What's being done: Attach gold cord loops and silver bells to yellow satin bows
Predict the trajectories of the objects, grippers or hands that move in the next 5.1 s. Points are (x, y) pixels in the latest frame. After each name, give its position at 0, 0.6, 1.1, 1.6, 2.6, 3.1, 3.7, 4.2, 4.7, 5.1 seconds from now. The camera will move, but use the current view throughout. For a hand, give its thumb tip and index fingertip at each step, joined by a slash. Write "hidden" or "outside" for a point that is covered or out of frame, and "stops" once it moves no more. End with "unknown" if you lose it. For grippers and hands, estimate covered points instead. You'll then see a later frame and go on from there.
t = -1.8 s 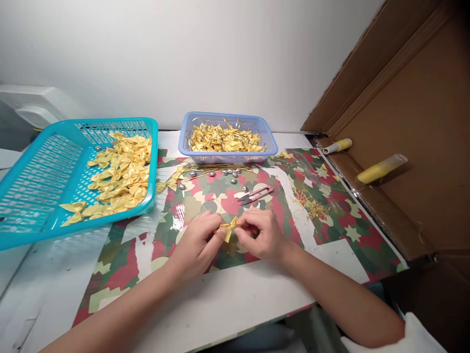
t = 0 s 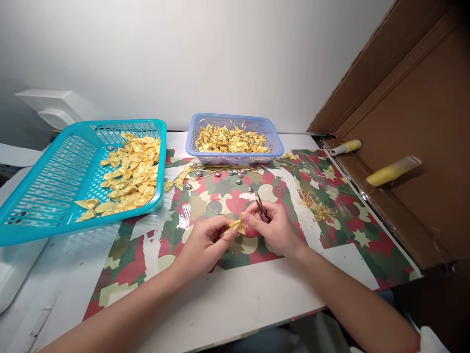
yellow satin bow: (238, 226) (239, 223) (231, 216) (230, 216) (231, 216) (236, 222) (232, 228) (222, 168) hidden hidden
pink thread snips: (261, 209) (258, 208) (242, 220) (245, 218) (258, 206) (259, 206) (249, 223) (268, 199) (262, 201) (256, 198)
left hand: (241, 230)/(241, 238) (243, 230)/(235, 237) (235, 223)/(228, 230) (235, 224)/(228, 230) (235, 221)/(230, 230) (238, 228)/(234, 233) (239, 232)/(230, 237) (227, 168)/(220, 173) (265, 127)/(262, 125) (183, 97)/(184, 103)
right hand: (240, 220)/(245, 219) (242, 215)/(245, 213) (238, 227)/(246, 226) (241, 223)/(249, 226) (250, 210)/(253, 211) (242, 217)/(241, 211) (236, 225)/(236, 229) (252, 199)/(251, 198) (247, 201)/(249, 205) (254, 202)/(252, 195)

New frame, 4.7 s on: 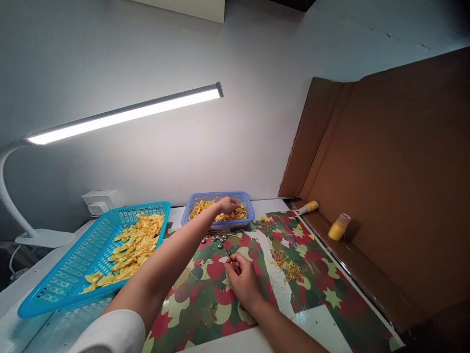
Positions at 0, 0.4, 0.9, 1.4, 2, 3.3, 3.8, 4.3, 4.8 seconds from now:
pink thread snips: (234, 262) (232, 259) (252, 252) (251, 254) (260, 259) stops
thin gold cord: hidden hidden hidden hidden hidden (211, 260) (209, 260) (212, 269) (206, 272)
left hand: (241, 200)/(240, 198) (186, 193)/(187, 194) (127, 259)/(129, 252) (132, 256)/(130, 259) (142, 278)/(150, 279) (206, 293)/(214, 283) (201, 251)/(206, 257) (214, 274)/(215, 281) (210, 271)/(207, 281)
right hand: (225, 264)/(227, 268) (233, 265)/(231, 258) (252, 254)/(252, 258) (244, 255)/(242, 255) (194, 276)/(200, 281) (210, 257)/(218, 243) (215, 263)/(223, 256) (212, 268)/(215, 262) (208, 272)/(214, 279)

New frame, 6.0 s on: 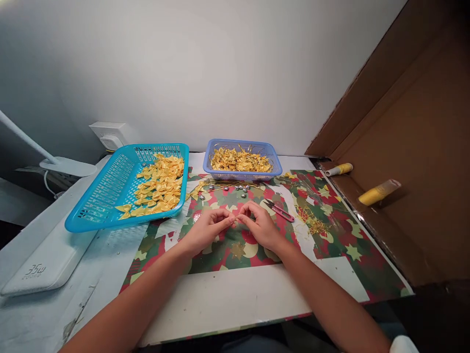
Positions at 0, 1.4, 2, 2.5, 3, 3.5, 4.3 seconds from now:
left hand: (239, 217)/(235, 227) (235, 216)/(233, 216) (238, 227)/(241, 223) (229, 220)/(230, 223) (224, 218)/(225, 222) (240, 229)/(240, 233) (227, 228)/(226, 234)

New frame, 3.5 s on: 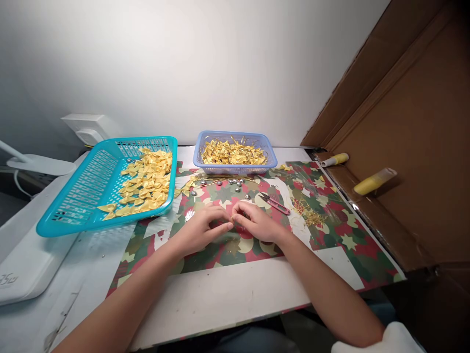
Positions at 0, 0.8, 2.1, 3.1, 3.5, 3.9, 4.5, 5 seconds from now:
pink thread snips: (275, 203) (275, 203) (275, 203) (275, 203) (275, 203) (275, 203) (266, 195) (265, 190)
left hand: (234, 225)/(234, 228) (220, 225)/(219, 231) (230, 218)/(224, 230) (227, 217)/(215, 229) (229, 223)/(217, 235) (236, 228)/(240, 222) (227, 208)/(219, 225) (226, 207)/(227, 221)
right hand: (234, 216)/(237, 221) (236, 212)/(241, 219) (234, 219)/(236, 225) (242, 217)/(242, 221) (246, 209)/(247, 215) (241, 214)/(241, 221) (260, 195)/(259, 194) (263, 196)/(267, 199)

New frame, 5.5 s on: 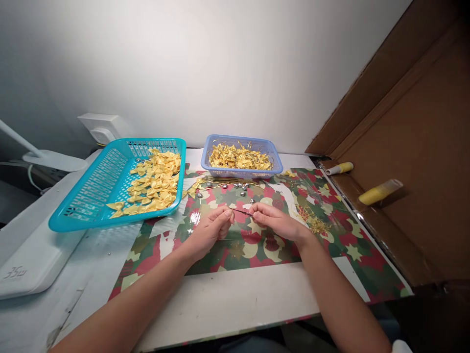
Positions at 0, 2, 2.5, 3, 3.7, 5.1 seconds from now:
pink thread snips: (246, 212) (265, 201) stops
thin gold cord: (232, 212) hidden hidden hidden (236, 235) (233, 221)
left hand: (233, 209)/(229, 224) (226, 215)/(231, 228) (255, 266)/(254, 278) (257, 258)/(263, 236) (158, 157)/(158, 151) (231, 222)/(225, 223)
right hand: (252, 211)/(252, 217) (218, 242)/(212, 261) unknown

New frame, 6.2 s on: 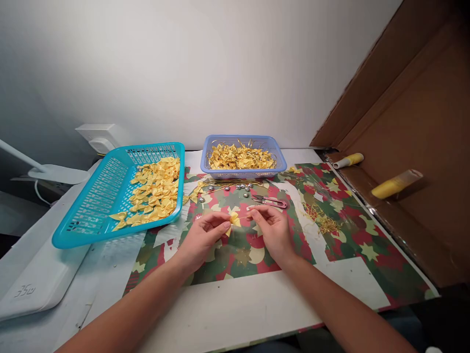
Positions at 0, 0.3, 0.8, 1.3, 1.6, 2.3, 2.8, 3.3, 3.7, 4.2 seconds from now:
thin gold cord: (245, 216) (246, 218) (235, 226) (236, 225) (236, 226) (235, 225) (236, 226) (236, 228) (234, 230) hidden
left hand: (233, 222)/(230, 220) (225, 219)/(227, 210) (227, 221)/(228, 209) (224, 223)/(229, 210) (225, 223)/(230, 210) (225, 222)/(229, 210) (228, 227)/(232, 214) (230, 229)/(235, 218) (231, 228)/(235, 217) (240, 229)/(241, 219)
right hand: (250, 210)/(246, 211) (253, 216)/(247, 216) (240, 228)/(233, 230) (242, 229)/(235, 232) (242, 229)/(235, 232) (244, 228)/(236, 232) (244, 227)/(236, 233) (242, 231)/(235, 236) (236, 232)/(232, 234) (238, 227)/(234, 237)

